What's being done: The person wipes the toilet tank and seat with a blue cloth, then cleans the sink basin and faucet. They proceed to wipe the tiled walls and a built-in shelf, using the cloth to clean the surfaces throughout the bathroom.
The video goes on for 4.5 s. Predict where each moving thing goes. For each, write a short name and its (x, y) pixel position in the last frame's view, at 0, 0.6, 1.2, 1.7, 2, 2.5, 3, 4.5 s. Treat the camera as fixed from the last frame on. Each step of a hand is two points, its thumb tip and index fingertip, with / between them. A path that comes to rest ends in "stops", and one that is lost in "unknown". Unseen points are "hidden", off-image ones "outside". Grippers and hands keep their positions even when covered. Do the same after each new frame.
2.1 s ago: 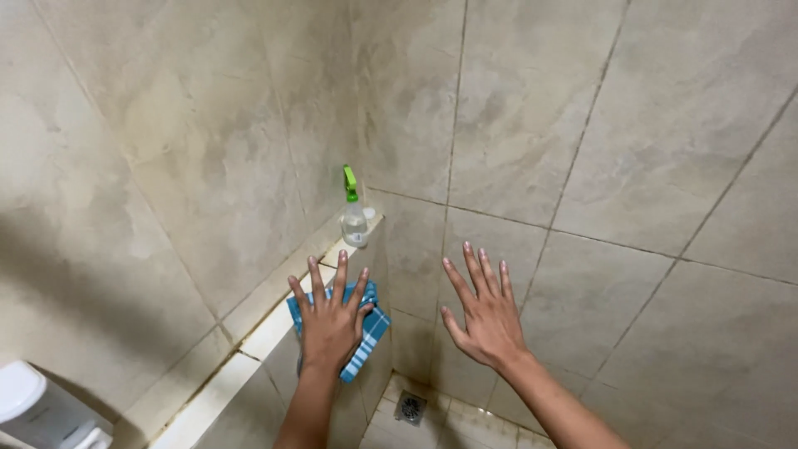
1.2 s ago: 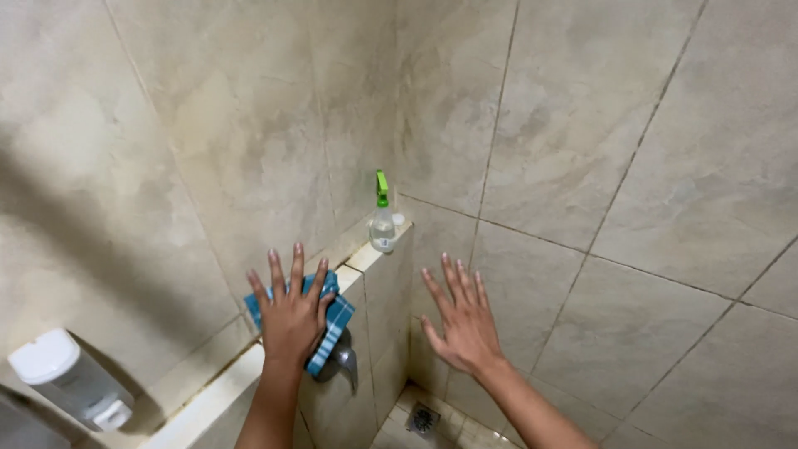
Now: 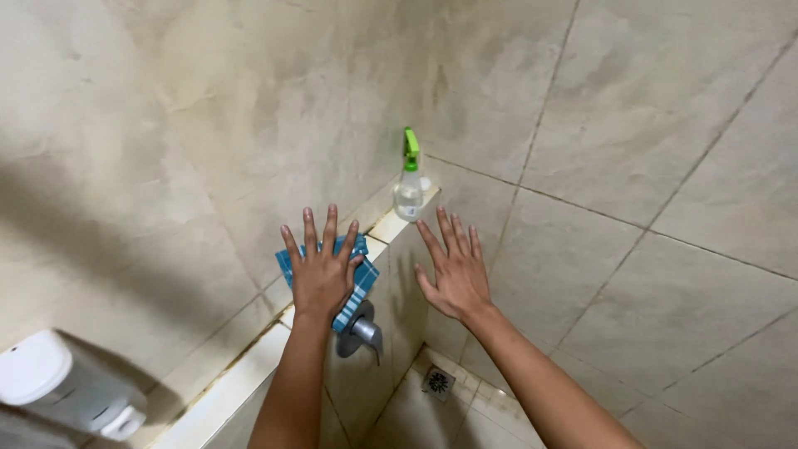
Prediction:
blue striped cloth: (330, 277) (297, 292) (302, 281) (271, 265) (262, 232) (262, 266) (280, 209) (325, 291)
left hand: (360, 256)/(355, 220) (329, 269)/(318, 232) (326, 249)/(309, 216) (294, 247)/(279, 215) (275, 222)/(243, 191) (279, 250)/(277, 218) (277, 200)/(268, 164) (353, 290)/(336, 269)

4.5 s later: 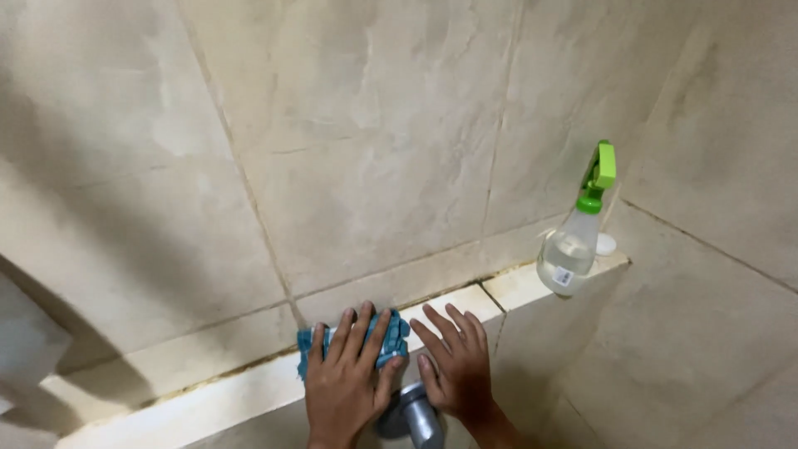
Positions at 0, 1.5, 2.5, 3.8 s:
blue striped cloth: (354, 343) outside outside outside
left hand: (399, 364)/(384, 316) outside outside outside
right hand: (422, 363)/(413, 327) (465, 411)/(473, 399) outside outside

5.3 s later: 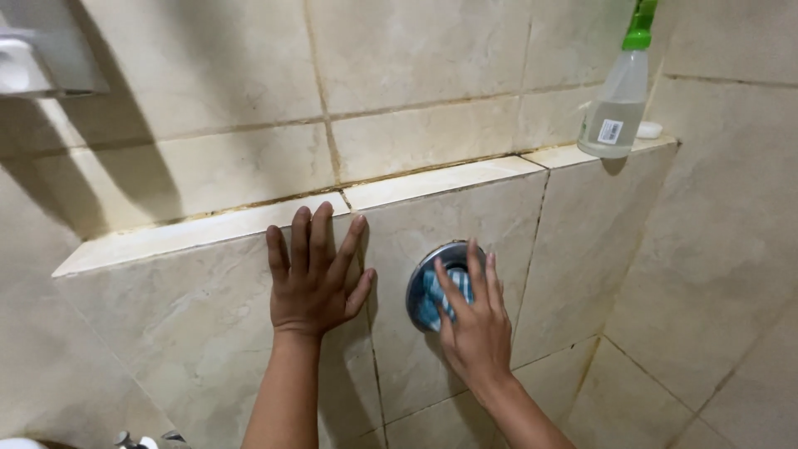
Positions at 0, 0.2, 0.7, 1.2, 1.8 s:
right hand: (449, 310)/(432, 262) (440, 308)/(418, 263) (449, 312)/(426, 271) (441, 295)/(424, 258) (451, 310)/(437, 267)

